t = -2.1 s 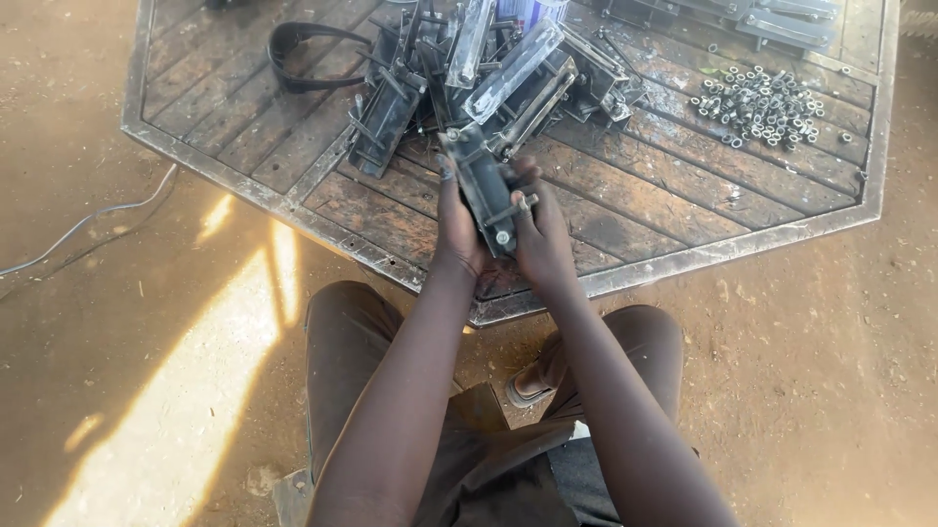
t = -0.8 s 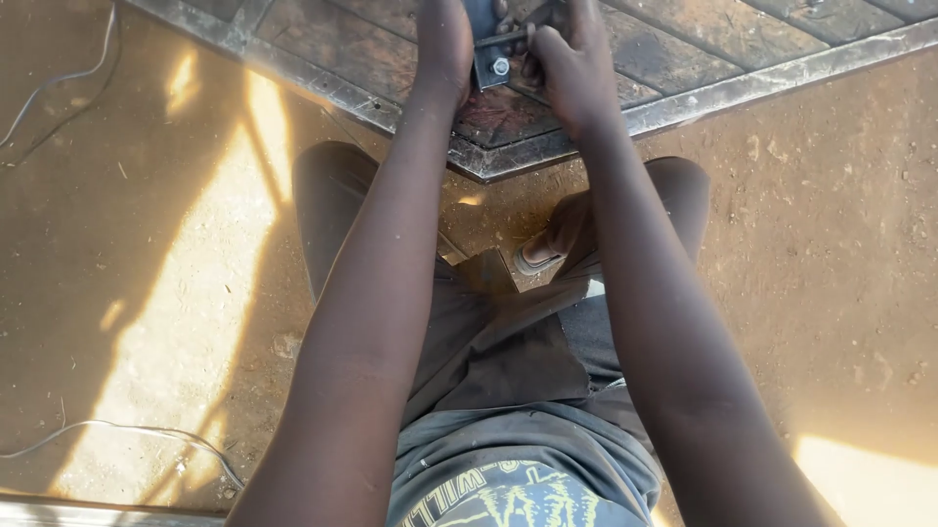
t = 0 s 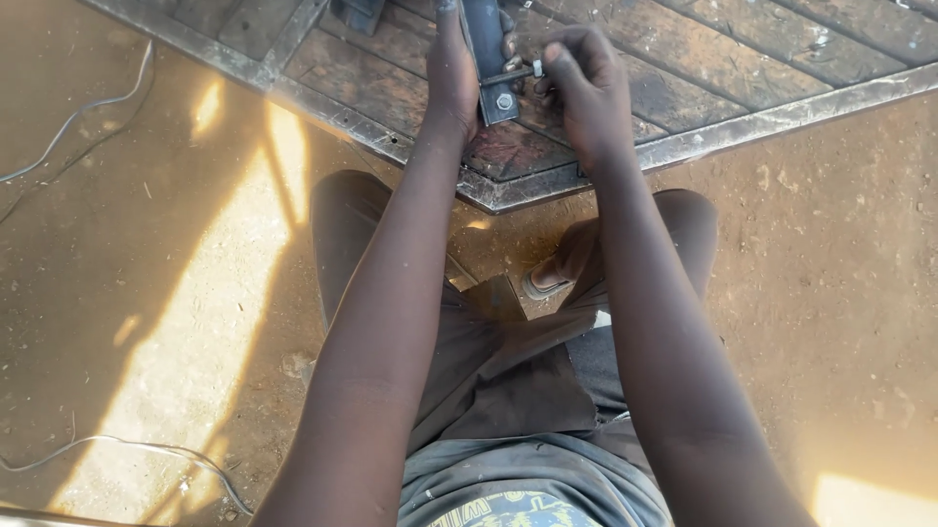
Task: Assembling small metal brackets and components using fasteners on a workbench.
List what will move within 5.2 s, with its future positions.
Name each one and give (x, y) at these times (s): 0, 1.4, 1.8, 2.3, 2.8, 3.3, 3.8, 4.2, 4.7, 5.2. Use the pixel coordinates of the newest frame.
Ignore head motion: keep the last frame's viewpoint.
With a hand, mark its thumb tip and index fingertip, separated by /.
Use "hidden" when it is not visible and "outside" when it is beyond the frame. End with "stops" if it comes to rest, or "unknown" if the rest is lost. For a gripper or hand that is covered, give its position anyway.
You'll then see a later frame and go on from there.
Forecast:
dark metal bracket with bolts: (487, 44) (490, 33) (484, 32) (481, 28) (483, 33) (483, 28) stops
right hand: (550, 58)/(540, 53) (586, 81)/(553, 66) (582, 81)/(557, 46) (582, 82)/(560, 45) (552, 77)/(547, 73) (548, 59)/(548, 70) (549, 77)/(540, 70) (558, 74)/(545, 65) (565, 69)/(562, 40) (552, 62)/(563, 80)

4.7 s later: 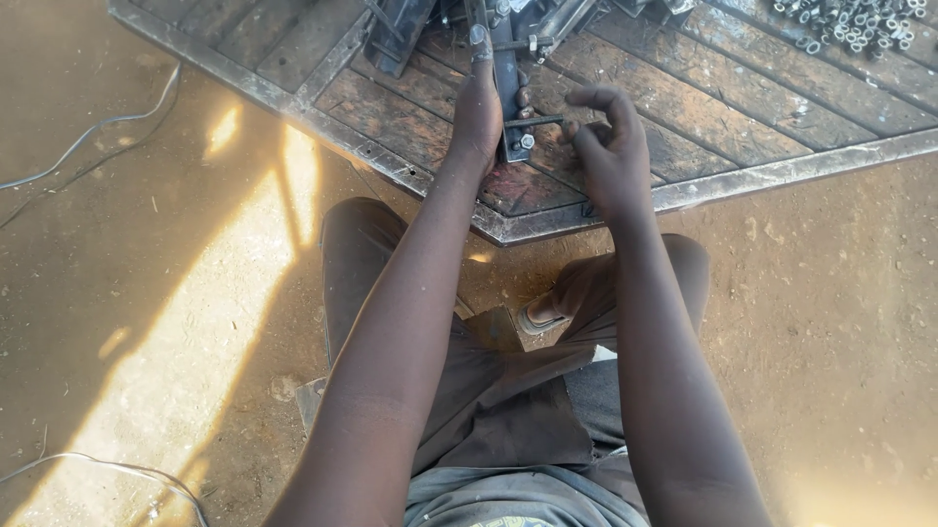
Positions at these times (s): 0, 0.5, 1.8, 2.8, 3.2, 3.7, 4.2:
small silver hex nut: (526, 142) (529, 139) (542, 137) stops
left hand: (475, 32)/(529, 84) (473, 36)/(524, 78) (500, 36)/(522, 85) stops
right hand: (576, 119)/(575, 94) (566, 113)/(575, 129) (551, 142)/(557, 122) (552, 150)/(544, 146) (552, 154)/(555, 121) (542, 154)/(556, 127) (539, 156)/(552, 131)

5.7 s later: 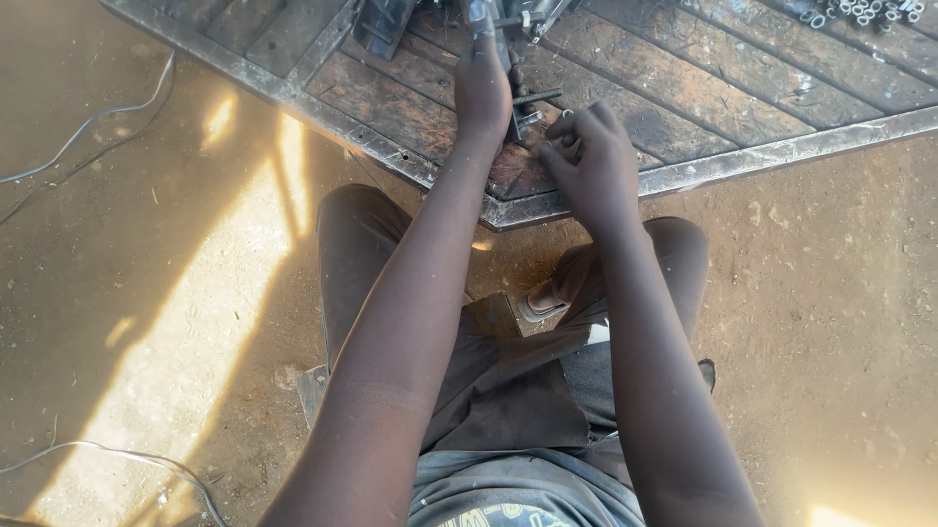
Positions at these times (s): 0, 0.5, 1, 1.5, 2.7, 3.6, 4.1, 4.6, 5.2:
dark metal bracket with bolts: (503, 57) (506, 47) (509, 46) (511, 36) (530, 45) stops
small silver hex nut: (526, 19) (534, 17) (541, 13) (541, 8) (556, 42) (561, 38) (560, 45) (566, 47) (570, 50)
left hand: (481, 20)/(510, 60) (488, 12)/(518, 60) (498, 3)/(526, 49) outside/(524, 48) (544, 14)/(543, 79) stops
right hand: (540, 147)/(554, 137) (572, 116)/(572, 105) (637, 79)/(635, 70) outside (596, 58)/(577, 16) (609, 59)/(588, 24) (600, 63)/(581, 17) (600, 68)/(576, 27) (604, 70)/(593, 16)

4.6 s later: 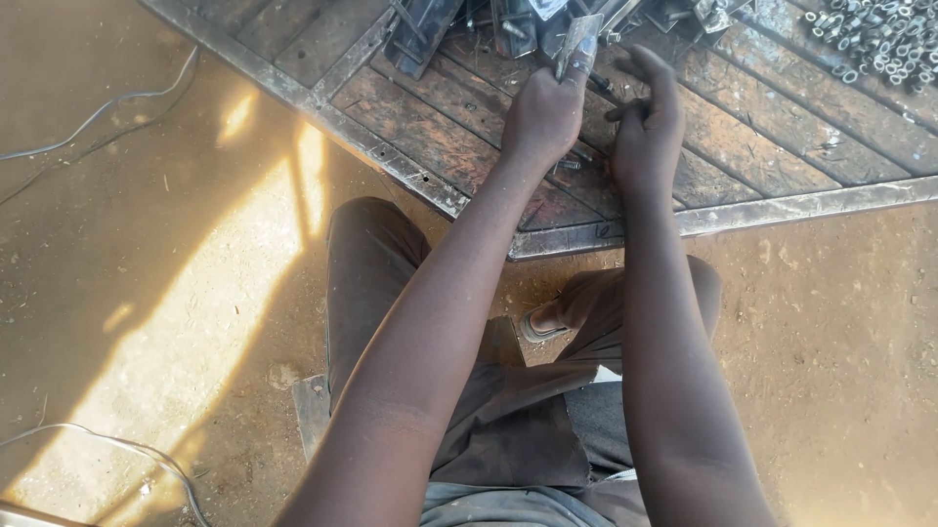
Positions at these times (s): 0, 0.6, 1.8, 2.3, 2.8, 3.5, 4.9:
left hand: (586, 48)/(578, 113) (587, 48)/(581, 109) (587, 48)/(580, 111) (577, 40)/(554, 110) stops
right hand: (641, 108)/(621, 67) (644, 110)/(639, 57) (653, 110)/(633, 83) (614, 96)/(611, 78) (619, 80)/(604, 87) (609, 89)/(622, 70) (617, 76)/(611, 83)

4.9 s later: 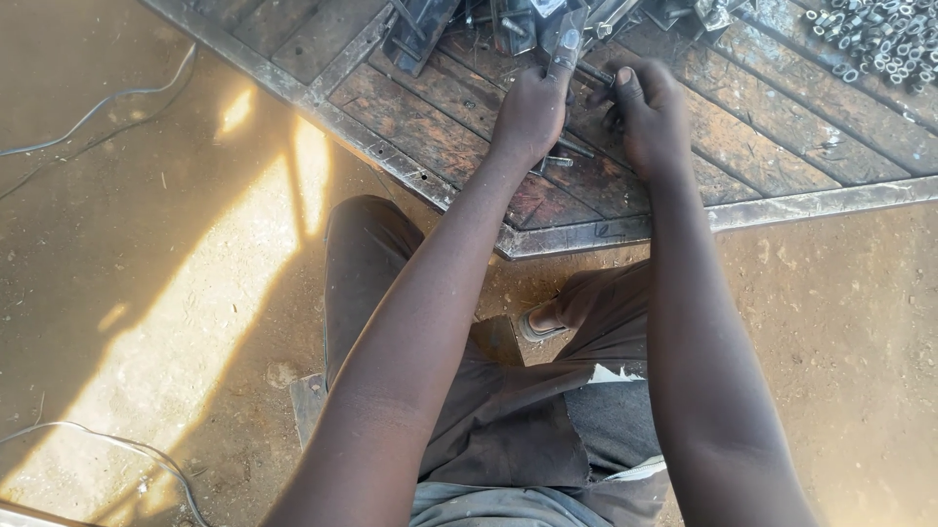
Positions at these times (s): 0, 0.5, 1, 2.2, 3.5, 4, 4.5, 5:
left hand: (575, 38)/(551, 109) (574, 39)/(554, 109) (579, 40)/(554, 110) (571, 42)/(555, 108) (570, 41)/(553, 110) (579, 55)/(577, 104) (595, 84)/(563, 95) (571, 90)/(559, 99)
right hand: (615, 74)/(609, 82) (619, 76)/(606, 79) (606, 92)/(616, 81) (611, 90)/(624, 74) (636, 75)/(626, 73) (624, 35)/(610, 31) (601, 49)/(597, 47) (611, 44)/(585, 25)

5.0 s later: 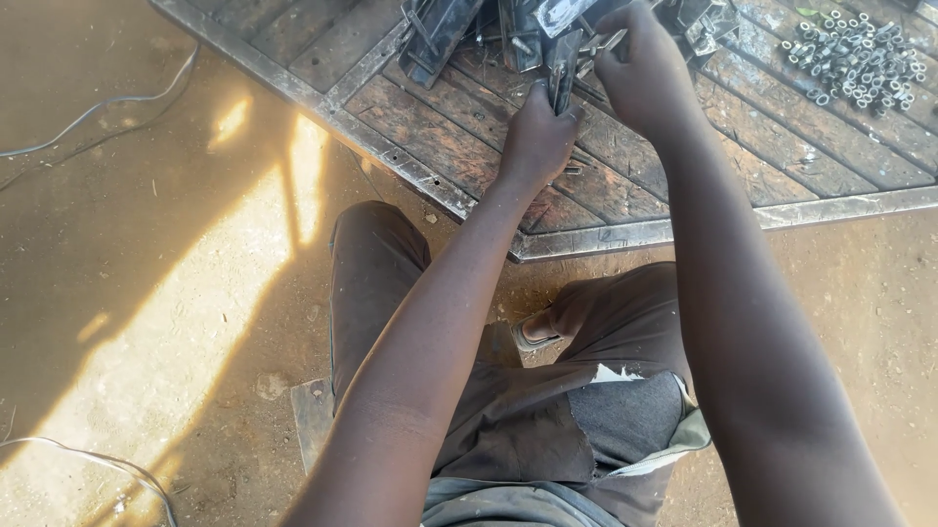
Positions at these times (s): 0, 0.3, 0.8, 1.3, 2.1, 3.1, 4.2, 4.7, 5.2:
right hand: (618, 64)/(593, 46) (617, 63)/(588, 53) (636, 60)/(599, 39) (631, 70)/(594, 47) (595, 33)/(613, 62) (607, 23)/(624, 55) (619, 80)/(624, 70) (822, 57)/(823, 53) unknown

